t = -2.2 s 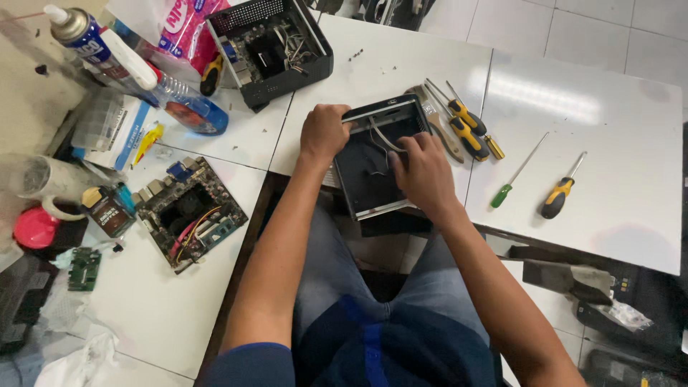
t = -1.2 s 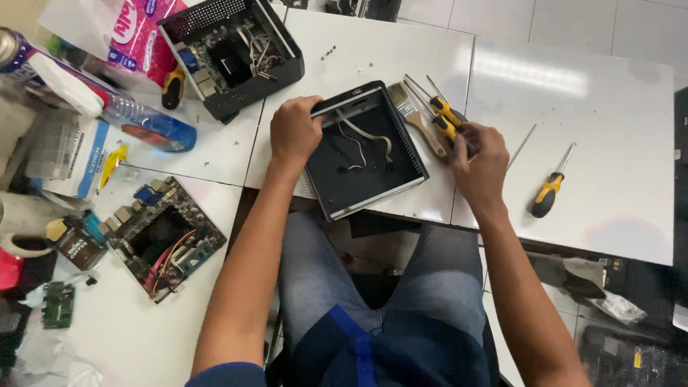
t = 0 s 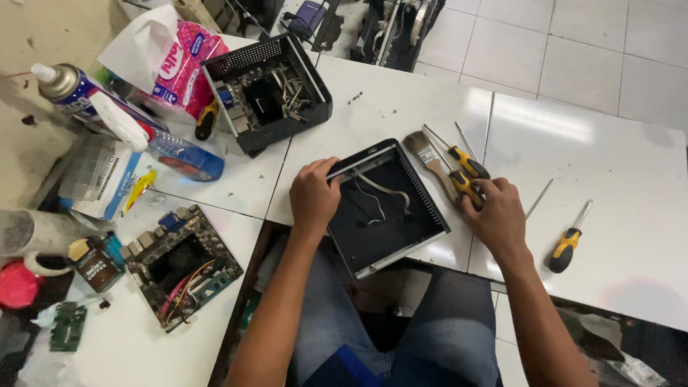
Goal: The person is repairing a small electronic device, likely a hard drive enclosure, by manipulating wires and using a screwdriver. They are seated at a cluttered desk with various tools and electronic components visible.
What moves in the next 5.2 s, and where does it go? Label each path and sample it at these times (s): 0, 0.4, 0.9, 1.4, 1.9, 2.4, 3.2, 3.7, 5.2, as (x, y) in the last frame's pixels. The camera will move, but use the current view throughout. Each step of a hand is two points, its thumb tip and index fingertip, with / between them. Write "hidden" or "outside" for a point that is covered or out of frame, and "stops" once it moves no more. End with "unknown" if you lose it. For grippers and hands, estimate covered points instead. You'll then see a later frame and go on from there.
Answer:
empty black mini computer case with loose wires: (384, 207) (372, 211) (354, 205) (400, 201) (399, 201) (401, 202) (382, 214) (381, 213) (384, 218)
left hand: (341, 177)/(338, 160) (325, 184)/(320, 167) (311, 182)/(304, 168) (356, 172)/(354, 156) (354, 173)/(353, 149) (355, 173)/(357, 143) (334, 174)/(329, 150) (232, 192)/(224, 189) (374, 176)/(372, 157)
right hand: (466, 199)/(475, 184) (464, 195)/(473, 182) (465, 195)/(473, 178) (461, 188)/(469, 177) (459, 188)/(467, 177) (415, 158)/(419, 133) (390, 170)/(387, 156) (393, 168)/(389, 154) (392, 174)/(388, 156)

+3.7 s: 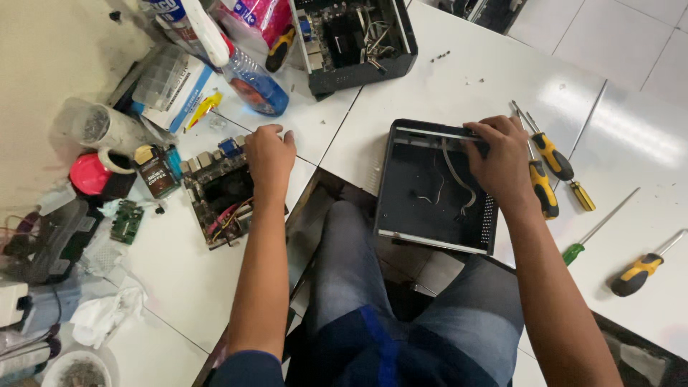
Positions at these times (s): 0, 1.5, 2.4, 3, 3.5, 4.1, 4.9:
empty black mini computer case with loose wires: (437, 188) (444, 194) (446, 195) (444, 194) (445, 191) (464, 185) (462, 191)
left hand: (289, 133)/(281, 128) (449, 147)/(455, 124) (466, 147)/(479, 119) (463, 145)/(481, 119) (457, 148)/(463, 130) (462, 135)/(456, 114) (458, 145)/(457, 133)
right hand: (465, 144)/(465, 127) (462, 149)/(465, 128) (466, 147)/(469, 144) (466, 145)/(468, 141) (568, 149)/(560, 150) (560, 144)/(558, 146) (513, 151)/(514, 143)

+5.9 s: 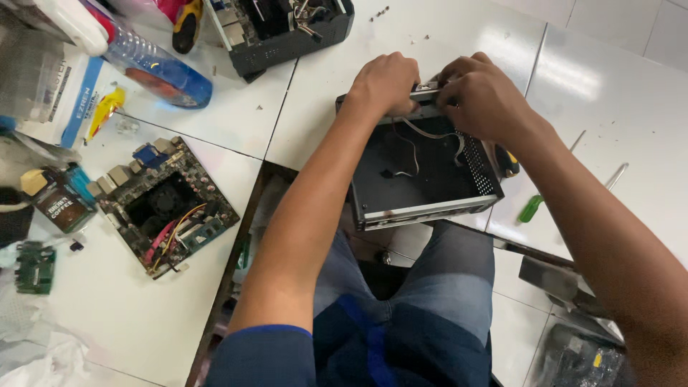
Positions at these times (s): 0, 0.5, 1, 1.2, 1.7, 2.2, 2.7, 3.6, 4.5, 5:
empty black mini computer case with loose wires: (421, 158) (431, 158) (436, 160) (435, 162) (441, 162) (449, 160) (444, 161) (442, 162) (429, 165) (422, 167)
left hand: (413, 107)/(408, 94) (417, 112)/(405, 91) (419, 115)/(397, 98) (419, 115)/(399, 98) (423, 117)/(409, 93) (424, 117)/(409, 95) (422, 117)/(412, 87) (425, 116)/(416, 87) (415, 104)/(412, 95) (420, 112)/(418, 96)
right hand: (444, 110)/(435, 109) (439, 102)/(432, 105) (439, 105)/(434, 103) (439, 104)/(431, 105) (434, 99)/(433, 104) (438, 107)/(434, 103) (440, 107)/(435, 105) (450, 106)/(451, 90) (447, 112)/(454, 102) (515, 143)/(525, 131)

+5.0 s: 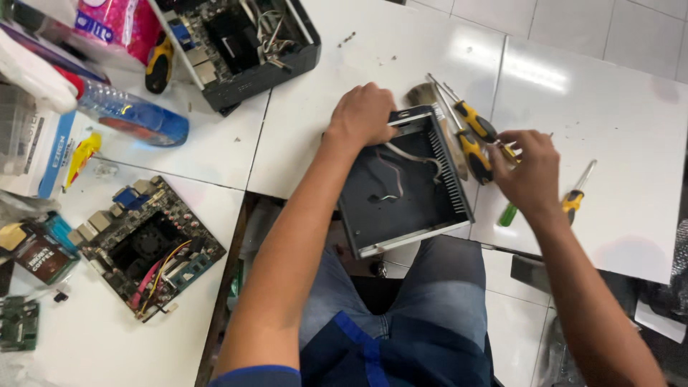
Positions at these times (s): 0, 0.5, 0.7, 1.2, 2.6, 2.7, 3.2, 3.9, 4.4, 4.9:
empty black mini computer case with loose wires: (403, 183) (366, 185) (367, 179) (367, 178) (365, 169) stops
thin screwdriver with small translucent yellow handle: (505, 151) (505, 151) (505, 151) (507, 146) (446, 156) (445, 155) (446, 154) (442, 154) (441, 152) (433, 152)
left hand: (395, 131)/(392, 115) (350, 133)/(344, 130) (344, 130)/(338, 124) (349, 129)/(342, 124) (347, 121)/(337, 121) (348, 122)/(337, 122) (348, 120)/(335, 121) (345, 120)/(337, 116) stops
right hand: (489, 153)/(497, 141) (523, 170)/(535, 156) (538, 170)/(556, 165) (508, 161)/(513, 154) (450, 163)/(451, 152) (449, 162)/(450, 151) (449, 161)/(450, 151) (451, 166)/(450, 151) (439, 153)/(450, 147) (433, 158)/(444, 155)

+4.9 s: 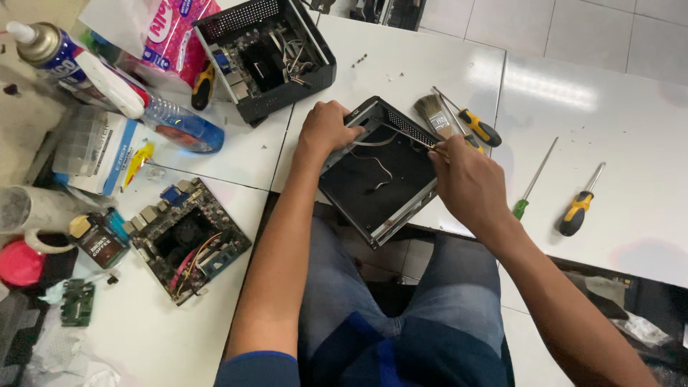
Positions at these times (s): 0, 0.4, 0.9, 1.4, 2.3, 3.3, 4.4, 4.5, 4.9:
empty black mini computer case with loose wires: (377, 172) (378, 169) (376, 172) (376, 173) (358, 173) (362, 173) stops
thin screwdriver with small translucent yellow handle: (432, 148) (432, 153) (428, 150) (433, 157) (425, 168) (422, 169) (433, 156) stops
right hand: (434, 155)/(444, 152) (427, 157)/(441, 150) (431, 154)/(447, 153) (437, 164)/(452, 171) (426, 177)/(433, 179) (424, 173)/(430, 174) (432, 160)/(433, 153) stops

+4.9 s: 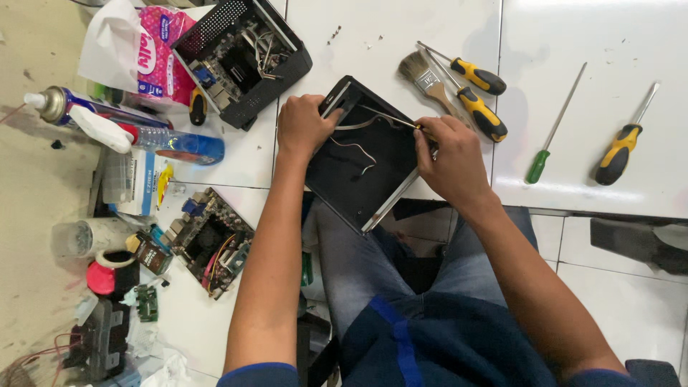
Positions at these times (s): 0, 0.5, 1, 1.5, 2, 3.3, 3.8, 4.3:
thin screwdriver with small translucent yellow handle: (416, 127) (417, 127) (415, 127) (413, 133) (398, 122) (404, 110) (405, 115) (407, 122)
right hand: (416, 131)/(414, 126) (416, 131)/(414, 126) (416, 131)/(416, 128) (416, 137)/(420, 136) (404, 130)/(405, 133) (405, 106)/(408, 111) (405, 125)/(406, 111) (408, 126)/(411, 120)

